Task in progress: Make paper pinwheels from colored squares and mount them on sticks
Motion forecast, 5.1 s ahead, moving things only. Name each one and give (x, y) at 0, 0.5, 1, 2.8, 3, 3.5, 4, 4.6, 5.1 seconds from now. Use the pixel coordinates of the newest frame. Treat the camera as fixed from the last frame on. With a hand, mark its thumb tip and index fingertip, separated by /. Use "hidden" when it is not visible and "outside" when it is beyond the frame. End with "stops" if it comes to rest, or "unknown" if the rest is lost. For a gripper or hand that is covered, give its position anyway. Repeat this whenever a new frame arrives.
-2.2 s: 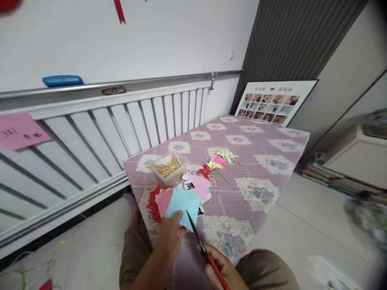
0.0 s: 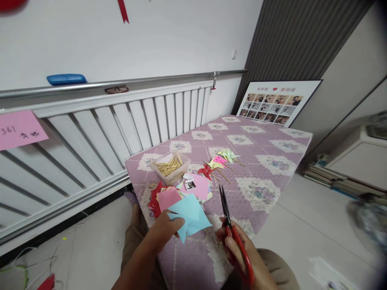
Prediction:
light blue paper square: (189, 216) (195, 230) (199, 215) (187, 201) stops
red-handled scissors: (232, 232) (218, 230) (223, 225) hidden (207, 248) stops
left hand: (184, 222)/(182, 229) (189, 230)/(187, 232) (190, 227)/(194, 223) (190, 206)/(188, 207) (191, 207)/(188, 207) (190, 207)/(187, 209) stops
right hand: (225, 234)/(220, 220) (206, 231)/(204, 218) (209, 220)/(210, 216) unknown

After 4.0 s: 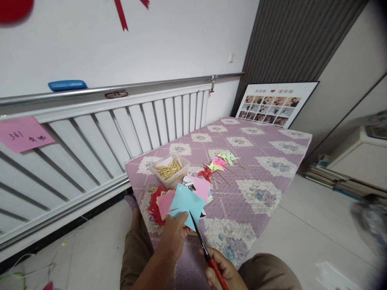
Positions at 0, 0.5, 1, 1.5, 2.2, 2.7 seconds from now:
light blue paper square: (187, 205) (187, 205) (187, 206) (181, 204) (194, 223) (197, 215)
left hand: (190, 211)/(187, 215) (190, 212)/(189, 215) (189, 212)/(188, 215) (181, 210)/(179, 215) (187, 228)/(190, 228) (188, 221)/(192, 216)

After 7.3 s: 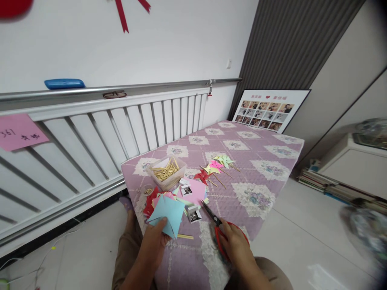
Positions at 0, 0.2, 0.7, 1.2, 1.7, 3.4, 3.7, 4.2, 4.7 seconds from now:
light blue paper square: (167, 215) (171, 213) (178, 205) (183, 212) (185, 214) (187, 222) (188, 224) (187, 223) (191, 227)
red-handled scissors: (222, 228) (220, 229) (220, 238) stops
left hand: (169, 217)/(167, 215) (172, 215)/(171, 214) (178, 206)/(177, 206) (181, 211)/(182, 211) (186, 214)/(182, 219) (183, 223)/(184, 223) (182, 228)/(182, 229) (181, 226)/(182, 225) (187, 230)/(186, 230)
right hand: (222, 231)/(219, 220) (222, 235)/(217, 222) (200, 224)/(198, 219) (195, 224)/(190, 224) (192, 225)/(191, 231) (210, 226)/(203, 221) (209, 234)/(200, 221) (209, 236)/(201, 228) (203, 233)/(203, 241)

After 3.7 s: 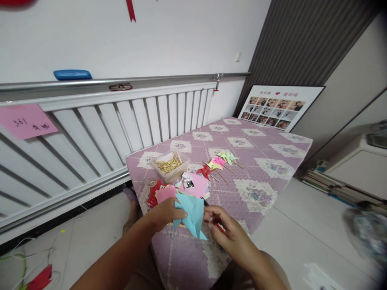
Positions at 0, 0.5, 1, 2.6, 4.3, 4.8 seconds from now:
light blue paper square: (190, 213) (190, 213) (194, 216) (194, 213) (194, 204) (194, 205)
right hand: (210, 223)/(202, 211) (211, 226)/(203, 218) (205, 222)/(205, 229) (198, 215)/(202, 213) unknown

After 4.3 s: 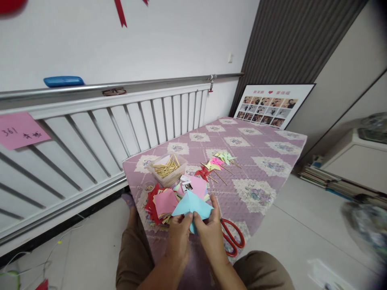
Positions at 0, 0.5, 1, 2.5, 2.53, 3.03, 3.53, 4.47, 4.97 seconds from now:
light blue paper square: (192, 209) (192, 209) (184, 208) (190, 216) (190, 216) (190, 216) (191, 216) (196, 211) (191, 211)
left hand: (193, 212)/(194, 213) (190, 212)/(191, 214) (187, 209)/(189, 213) (189, 220)/(190, 222) stops

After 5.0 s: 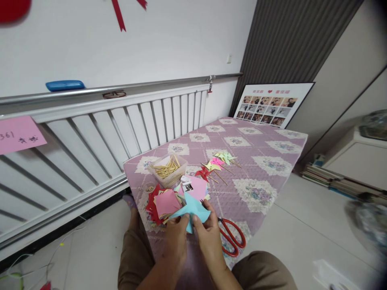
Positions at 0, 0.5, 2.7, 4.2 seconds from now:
light blue paper square: (191, 211) (186, 217) (189, 222) (173, 237)
left hand: (191, 212)/(192, 212) (185, 215)/(186, 217) (189, 221)/(191, 223) (174, 233)/(172, 234)
right hand: (197, 212)/(204, 200) (203, 222)/(193, 210) (192, 220)/(195, 190) (200, 219)/(197, 224)

